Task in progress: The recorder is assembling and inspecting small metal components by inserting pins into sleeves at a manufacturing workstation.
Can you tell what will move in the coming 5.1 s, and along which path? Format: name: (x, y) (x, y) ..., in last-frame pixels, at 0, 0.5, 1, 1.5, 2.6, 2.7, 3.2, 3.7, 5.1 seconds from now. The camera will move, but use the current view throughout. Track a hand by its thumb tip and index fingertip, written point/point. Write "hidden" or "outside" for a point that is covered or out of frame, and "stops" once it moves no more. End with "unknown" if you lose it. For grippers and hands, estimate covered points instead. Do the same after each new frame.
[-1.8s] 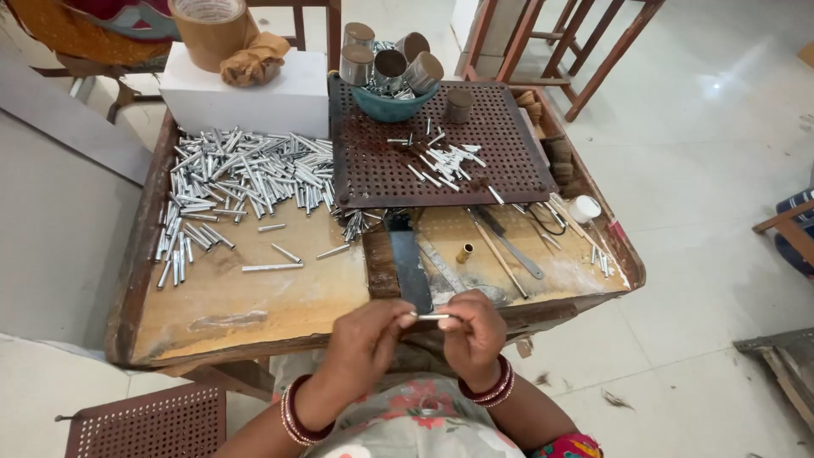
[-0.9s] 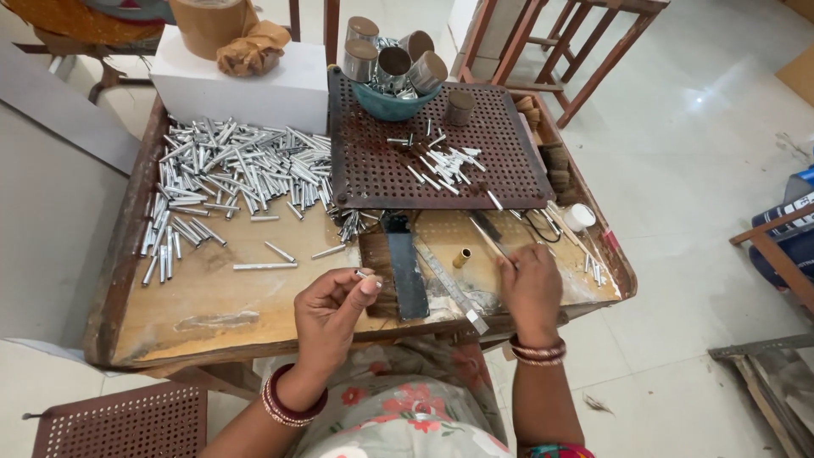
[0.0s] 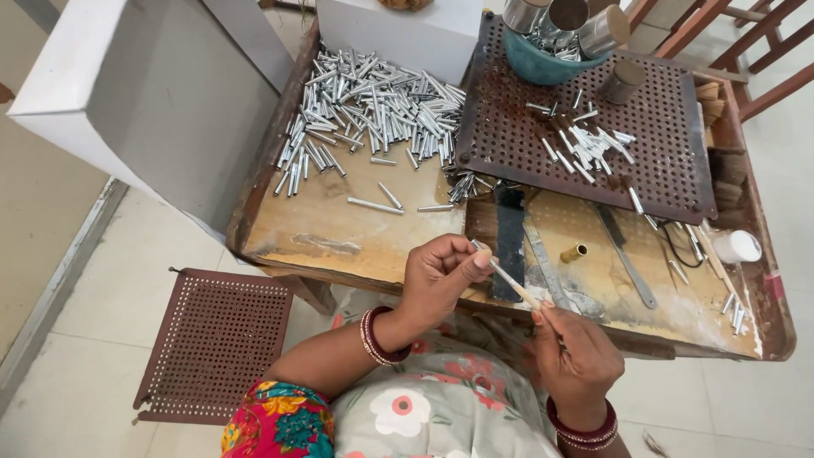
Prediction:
wooden-handled push rod: (523, 293) (595, 242) (608, 243) stops
silver metal sleeve: (482, 252) (503, 275) (523, 317) (520, 321) (583, 358) (582, 358) (556, 337) hidden hidden
left hand: (480, 257)/(483, 257) (506, 286)/(507, 290) (509, 297)/(517, 296) (504, 291)/(508, 297) (528, 381)/(529, 354) (533, 382)/(525, 359) (548, 335)/(549, 326) (503, 255)/(502, 226) (471, 288)/(471, 258)
right hand: (538, 311)/(549, 302) (575, 288)/(586, 272) (523, 325)/(528, 310) (519, 330)/(526, 319) (587, 368)/(586, 356) (589, 370)/(586, 355) (553, 348)/(570, 346) (562, 237)/(562, 227) (485, 276)/(490, 272)

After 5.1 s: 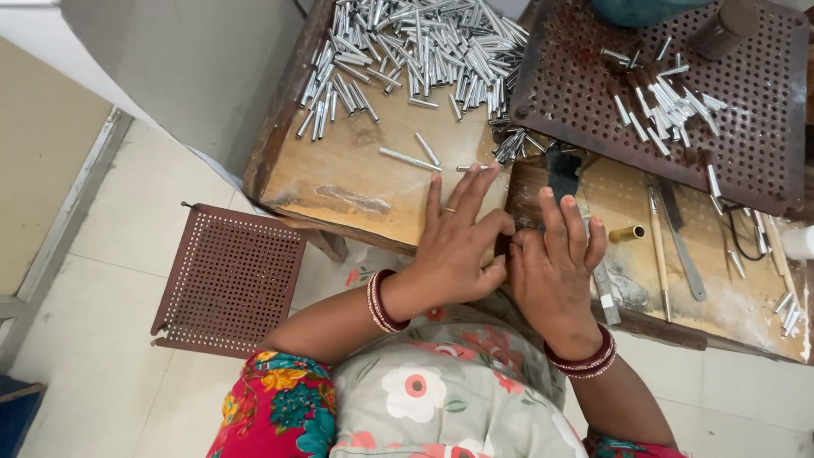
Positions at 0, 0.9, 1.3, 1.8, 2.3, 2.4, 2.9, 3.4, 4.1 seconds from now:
small brass tube: (626, 234) (626, 234) (626, 234) hidden hidden hidden (639, 227) (650, 233) (647, 229)
tuft of brown bristles: hidden (554, 271) (593, 283) hidden hidden hidden hidden hidden hidden
left hand: (500, 257)/(506, 225) (556, 268)/(537, 272) (559, 275)/(545, 278) (614, 232)/(657, 178) (620, 245)/(667, 176) (618, 260)/(682, 163) (555, 221)/(553, 175) (505, 193)/(497, 185) (502, 201)/(495, 191)
right hand: (515, 245)/(522, 242) (558, 270)/(569, 268) (611, 278)/(613, 272) (642, 224)/(637, 225) (615, 243)/(647, 211) (598, 260)/(653, 209) (611, 226)/(635, 219) (611, 227)/(629, 228) (612, 225)/(630, 230)

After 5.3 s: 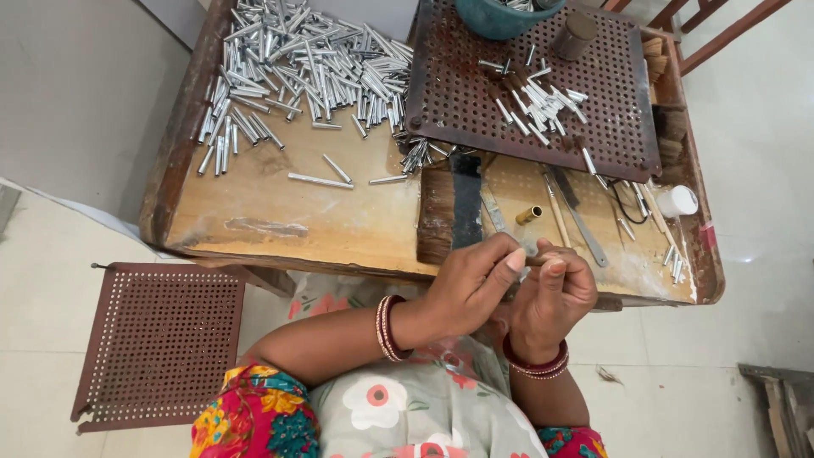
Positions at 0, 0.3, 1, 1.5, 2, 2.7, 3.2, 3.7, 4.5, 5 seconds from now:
wooden-handled push rod: (560, 221) (560, 221) (560, 221) (560, 221) (560, 221) (560, 221) (560, 221) (560, 221) (500, 287) (492, 271)
silver metal sleeve: hidden hidden hidden (473, 231) (498, 275) (498, 286) (495, 283) (499, 291) (441, 224) (447, 237)
tuft of brown bristles: (530, 261) (518, 261) (518, 263) (518, 264) (514, 277) hidden hidden hidden hidden hidden
left hand: (520, 260)/(519, 260) (513, 264)/(512, 262) (334, 124)/(340, 114) (448, 243)/(484, 224) (482, 279)/(485, 266) (482, 287)/(484, 275) (478, 284)/(483, 276) (481, 292)/(487, 282) (434, 228)/(440, 226) (444, 242)/(443, 241)
right hand: (558, 267)/(548, 262) (529, 283)/(528, 260) (567, 261)/(566, 255) (538, 266)/(537, 258) (538, 279)/(529, 270) (509, 295)/(519, 281) (519, 300)/(528, 273) (521, 327)/(525, 272) (521, 298)/(533, 293) (514, 283)/(523, 276)

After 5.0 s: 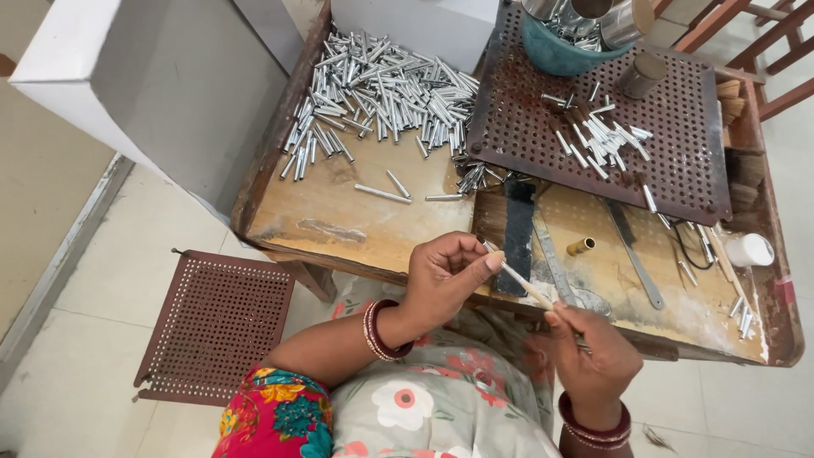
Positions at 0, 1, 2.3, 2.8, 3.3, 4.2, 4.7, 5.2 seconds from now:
wooden-handled push rod: (535, 294) (604, 246) stops
silver metal sleeve: (496, 254) (529, 323) (585, 344) (584, 346) (543, 326) hidden hidden hidden
left hand: (493, 259)/(492, 258) (523, 293)/(520, 299) (533, 373)/(534, 350) (532, 367)/(521, 348) (539, 327)/(539, 334) (513, 291)/(490, 207) (447, 254)/(428, 207) (473, 289)/(475, 269)
right hand: (556, 309)/(567, 303) (528, 333)/(537, 323) (591, 353)/(596, 343) (592, 358)/(592, 345) (522, 364)/(532, 343) (550, 284)/(557, 252) (482, 303)/(488, 295) (487, 277)/(497, 282)

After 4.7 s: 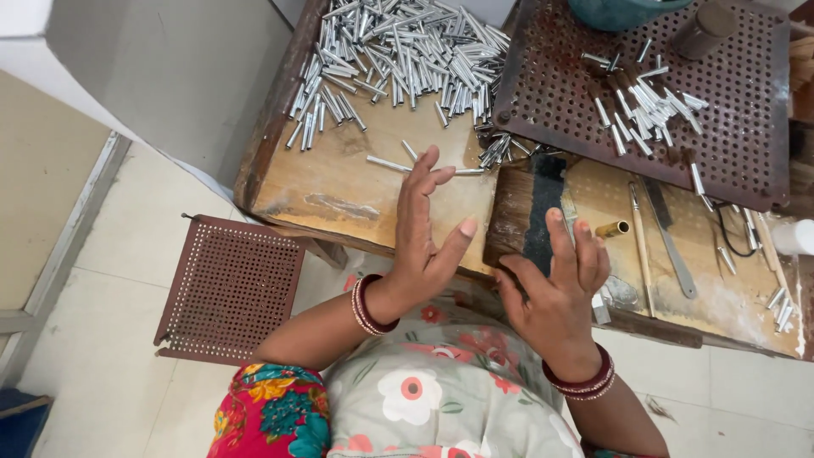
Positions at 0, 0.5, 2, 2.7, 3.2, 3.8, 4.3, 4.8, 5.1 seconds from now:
small brass tube: (612, 230) (612, 230) (612, 230) (610, 212) (614, 217) (619, 224) (617, 230) (615, 228) (622, 229)
tuft of brown bristles: hidden (501, 245) (551, 268) (621, 218) hidden hidden hidden hidden hidden
left hand: (466, 223)/(446, 170) (490, 259)/(494, 238) (533, 258)/(522, 266) (610, 235)/(631, 166) (597, 231)/(636, 183) (609, 223)/(651, 163) (496, 274)/(518, 182) (491, 193)/(487, 184) (486, 190)/(477, 180)
right hand: (500, 274)/(507, 266) (506, 246)/(516, 252) (558, 301)/(570, 280) (640, 216)/(636, 214) (618, 226)/(617, 224) (587, 256)/(643, 210) (590, 231)/(609, 224) stops

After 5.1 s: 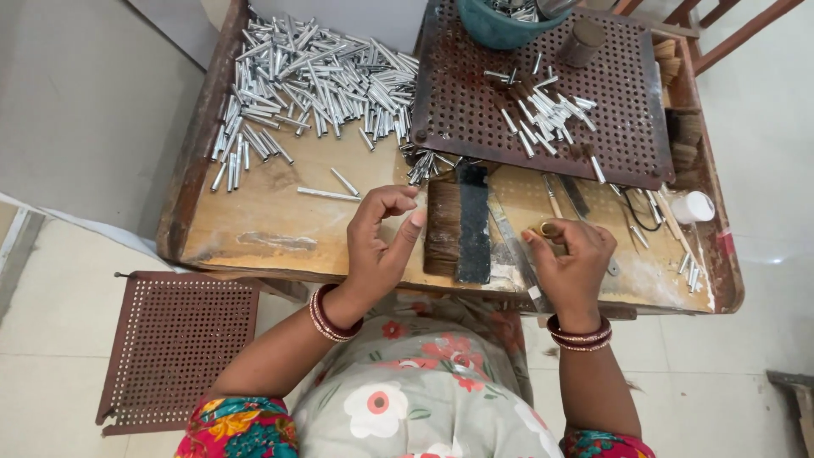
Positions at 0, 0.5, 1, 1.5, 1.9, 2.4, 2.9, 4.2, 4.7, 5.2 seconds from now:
small brass tube: (548, 230) (532, 229) stops
silver metal sleeve: hidden hidden hidden hidden hidden hidden (507, 280) (497, 287) (505, 290) (450, 226)
tuft of brown bristles: hidden hidden (553, 250) (522, 266) (522, 271) (522, 277) (521, 283) hidden hidden hidden
left hand: (419, 212)/(409, 204) (416, 219)/(410, 213) (479, 248)/(478, 224) (515, 268)/(507, 272) (512, 266)/(503, 266) (369, 139)/(371, 134) (490, 284)/(500, 271) (488, 291)/(493, 280) (497, 291)/(501, 282) (453, 235)/(453, 230)
right hand: (524, 235)/(541, 229) (534, 224)/(545, 216) (580, 252)/(573, 249) (536, 289)/(536, 265) (523, 266)/(530, 264) (562, 260)/(569, 256) (541, 282)/(531, 274) (523, 309)/(539, 261) (521, 305)/(520, 277) (576, 229)/(582, 230)

